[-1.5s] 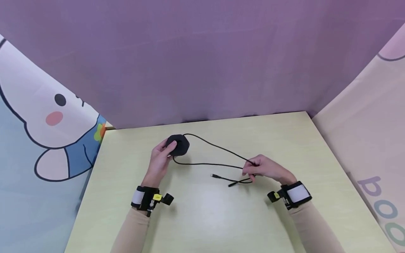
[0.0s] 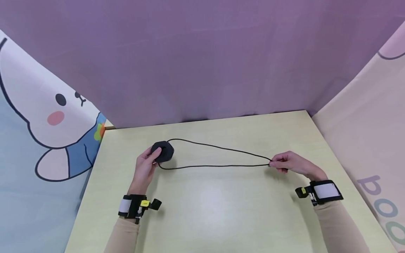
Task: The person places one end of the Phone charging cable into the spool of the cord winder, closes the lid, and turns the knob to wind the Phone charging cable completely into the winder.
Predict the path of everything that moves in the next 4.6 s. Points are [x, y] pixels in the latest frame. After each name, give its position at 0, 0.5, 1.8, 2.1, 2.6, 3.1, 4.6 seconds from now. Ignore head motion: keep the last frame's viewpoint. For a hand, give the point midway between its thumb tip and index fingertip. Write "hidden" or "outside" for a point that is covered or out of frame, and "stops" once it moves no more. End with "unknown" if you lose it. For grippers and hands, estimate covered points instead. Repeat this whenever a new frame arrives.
black cord winder: [163, 151] [162, 152] [160, 154] [167, 156] [179, 155] [191, 160] [207, 175]
black phone charging cable: [220, 166] [221, 166] [222, 161] [224, 160] [224, 148] [227, 147] [231, 148]
left hand: [157, 147] [157, 147] [156, 150] [163, 151] [176, 150] [188, 155] [207, 168]
right hand: [271, 167] [273, 164] [278, 157] [271, 164] [258, 169] [249, 164] [217, 170]

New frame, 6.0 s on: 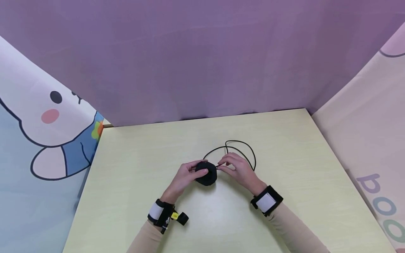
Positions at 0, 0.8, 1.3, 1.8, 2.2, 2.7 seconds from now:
left hand: [206, 166] [208, 170] [210, 168] [210, 168] [215, 174] [216, 176]
right hand: [217, 167] [217, 172] [218, 173] [218, 173] [220, 173] [221, 185]

